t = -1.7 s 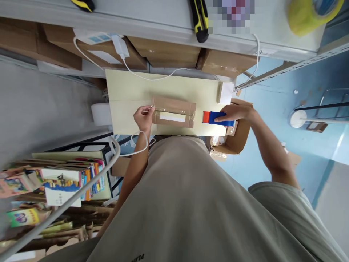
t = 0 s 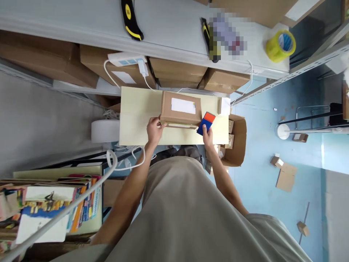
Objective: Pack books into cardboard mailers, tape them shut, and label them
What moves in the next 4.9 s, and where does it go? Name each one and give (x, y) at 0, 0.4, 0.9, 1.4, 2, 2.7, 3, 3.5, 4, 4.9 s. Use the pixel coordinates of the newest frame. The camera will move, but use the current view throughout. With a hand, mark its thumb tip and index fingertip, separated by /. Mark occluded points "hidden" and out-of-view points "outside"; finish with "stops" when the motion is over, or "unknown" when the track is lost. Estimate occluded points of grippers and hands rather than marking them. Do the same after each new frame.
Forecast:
brown cardboard mailer box: (181, 109) (174, 115) (174, 115) (174, 115) (174, 115) (174, 115) (175, 114) (180, 118) (182, 119) (186, 116)
orange and blue tape dispenser: (206, 123) (196, 137) (194, 146) (196, 148) (212, 140) (207, 131) (207, 132) (202, 139) (204, 114) (188, 136)
left hand: (167, 123)/(163, 122) (158, 127)/(160, 124) (184, 148)/(185, 144) (186, 146)/(184, 147) (183, 137)/(181, 137) (176, 128)/(169, 127) (177, 123)/(177, 124) (184, 128)/(179, 130) (184, 127)/(180, 130) (196, 119)/(185, 109)
right hand: (205, 122)/(201, 126) (193, 141)/(197, 139) (189, 151)/(193, 148) (192, 156)/(195, 150) (212, 144)/(216, 138) (206, 135)/(209, 130) (206, 137)/(208, 133) (208, 142)/(203, 138) (206, 118)/(205, 114) (185, 141)/(181, 139)

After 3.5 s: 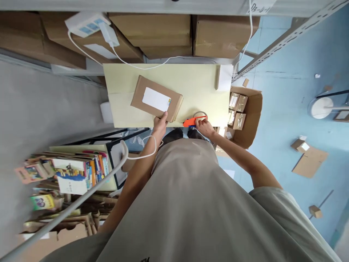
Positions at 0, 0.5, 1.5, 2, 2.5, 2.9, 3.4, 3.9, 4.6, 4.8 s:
brown cardboard mailer box: (156, 99) (160, 100) (166, 96) (168, 96) (167, 99) (160, 94) (164, 95) (164, 95) (152, 98) (152, 98)
orange and blue tape dispenser: (195, 121) (197, 91) (178, 118) (209, 120) (192, 113) (187, 117) (200, 101) (201, 92) outside outside
left hand: (169, 109)/(165, 112) (170, 109)/(166, 112) (183, 98)/(171, 86) (188, 101)/(177, 85) (185, 115)/(178, 97) (182, 104)/(174, 94) (183, 111)/(178, 99) (182, 112)/(181, 101) outside (136, 56)/(130, 29)
right hand: (200, 125)/(197, 120) (199, 96)/(199, 90) (173, 124)/(170, 122) (206, 124)/(209, 119) (195, 118)/(193, 114) (184, 125)/(183, 124) (199, 108)/(203, 103) (191, 99)/(197, 99) outside outside

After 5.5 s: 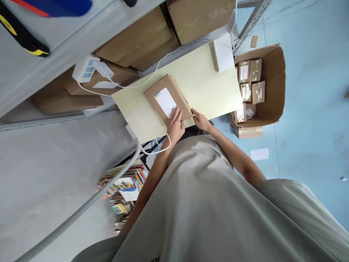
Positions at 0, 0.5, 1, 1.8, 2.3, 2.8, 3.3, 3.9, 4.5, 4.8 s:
brown cardboard mailer box: (167, 100) (170, 103) (186, 98) (185, 109) (182, 98) (181, 97) stops
white adhesive label: hidden hidden hidden hidden (222, 49) (222, 49) (222, 49) (223, 47) (224, 37) (222, 37)
left hand: (183, 122)/(183, 108) (179, 87)/(170, 76) (162, 101)/(161, 101) (180, 119)/(178, 111) (175, 117)/(168, 103) (163, 98)/(159, 87) (204, 87)/(204, 76) (211, 82)/(209, 72) (222, 67)/(216, 50) (222, 63)/(213, 48)
right hand: (193, 117)/(190, 108) (194, 112)/(189, 114) (209, 98)/(206, 100) (201, 108)/(202, 108) (196, 112)/(197, 97) (213, 73)/(215, 49) (208, 71)/(206, 43) (218, 70)/(215, 61) (227, 10)/(224, 15) (222, 8)/(222, 19)

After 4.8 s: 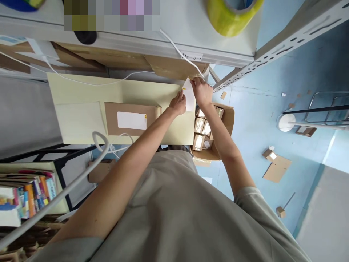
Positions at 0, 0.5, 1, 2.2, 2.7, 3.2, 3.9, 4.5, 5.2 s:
white adhesive label: (188, 94) (188, 93) (191, 98) (56, 154) (70, 139) (78, 142) (106, 135) (104, 151) (135, 122)
left hand: (187, 108)/(184, 94) (188, 107)/(184, 93) (191, 105)/(186, 92) (55, 161)/(70, 158) unknown
right hand: (191, 78)/(192, 82) (193, 78)/(194, 82) (200, 100)/(197, 99) (70, 154)/(82, 151) (71, 147)/(84, 150) (79, 149)/(95, 153) (117, 141)/(122, 140) (106, 162)/(108, 163) (149, 123)/(150, 126)

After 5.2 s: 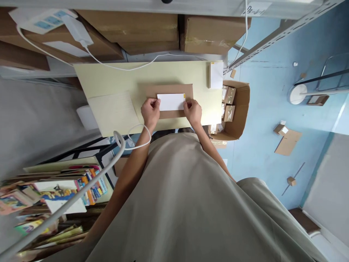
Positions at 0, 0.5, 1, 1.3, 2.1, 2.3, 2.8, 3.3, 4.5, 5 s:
brown cardboard mailer box: (170, 100) (170, 100) (170, 100) (170, 100) (170, 100) (170, 100) (171, 101) (171, 101) (235, 130) (226, 129)
left hand: (159, 99)/(158, 102) (159, 98)/(158, 102) (159, 99)/(159, 102) (160, 99)/(159, 102) (156, 98)/(158, 103) (155, 100)/(158, 106) (156, 103)/(155, 109) (146, 114)/(152, 114) (232, 128)/(236, 124) (223, 126)/(226, 122)
right hand: (185, 101)/(184, 105) (185, 101)/(184, 104) (180, 101)/(183, 99) (167, 113)/(174, 97) (154, 114)/(154, 98) (165, 122)/(165, 106) (173, 111)/(181, 98) (188, 119)/(193, 108) (234, 141)/(233, 142) (225, 135)/(224, 137)

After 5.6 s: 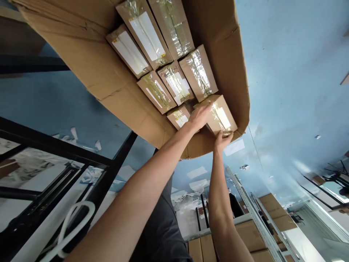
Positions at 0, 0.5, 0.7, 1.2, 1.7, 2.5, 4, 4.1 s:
brown cardboard mailer box: (218, 115) (202, 115) (203, 117) (203, 117) hidden hidden hidden hidden
left hand: (204, 114)/(213, 101) (190, 137)/(192, 127) (193, 160)/(198, 158) outside outside outside outside outside
right hand: (220, 130)/(230, 130) (197, 124)/(195, 124) (192, 140)/(190, 137) outside unknown

